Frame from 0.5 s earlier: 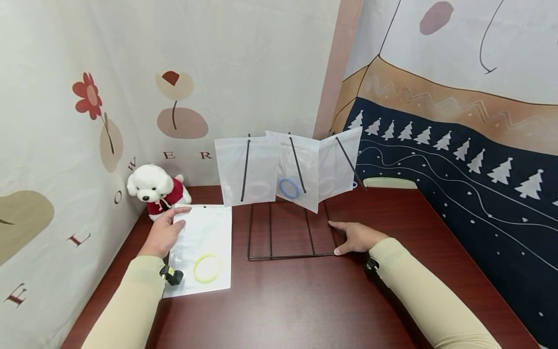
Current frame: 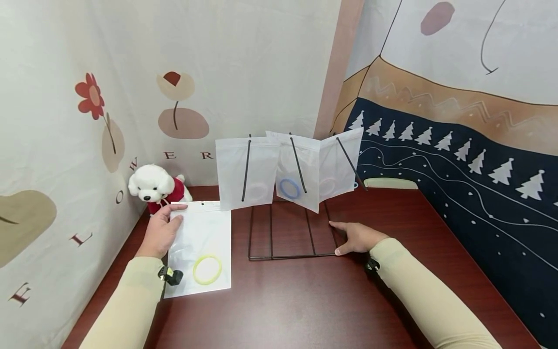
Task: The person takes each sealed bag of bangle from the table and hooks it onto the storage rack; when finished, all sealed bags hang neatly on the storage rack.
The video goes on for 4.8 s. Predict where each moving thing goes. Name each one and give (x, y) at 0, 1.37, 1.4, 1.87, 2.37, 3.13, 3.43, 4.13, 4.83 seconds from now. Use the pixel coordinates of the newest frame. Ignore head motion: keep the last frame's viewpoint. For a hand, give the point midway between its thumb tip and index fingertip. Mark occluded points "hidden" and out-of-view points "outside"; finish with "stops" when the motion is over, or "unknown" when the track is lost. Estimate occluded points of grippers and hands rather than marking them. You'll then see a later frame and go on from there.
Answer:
sealed bag with yellow bangle: (200, 246) (190, 242) (191, 242) (195, 241) (203, 235) (220, 235) (225, 237) (236, 230) (240, 225)
left hand: (174, 211) (156, 208) (156, 208) (164, 207) (174, 206) (192, 209) (198, 210) (206, 203) (210, 197)

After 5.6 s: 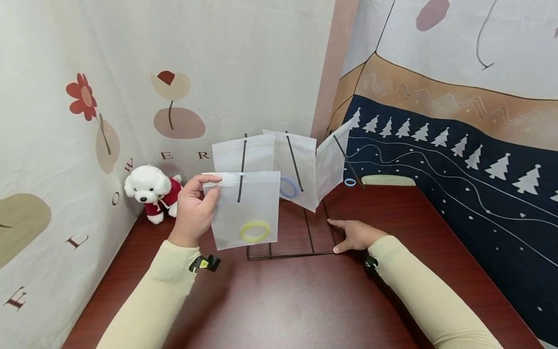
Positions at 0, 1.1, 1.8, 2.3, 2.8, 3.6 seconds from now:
sealed bag with yellow bangle: (244, 208) (247, 189) (246, 178) (246, 175) stops
left hand: (211, 182) (215, 164) (216, 153) (217, 147) (216, 146) (201, 153)

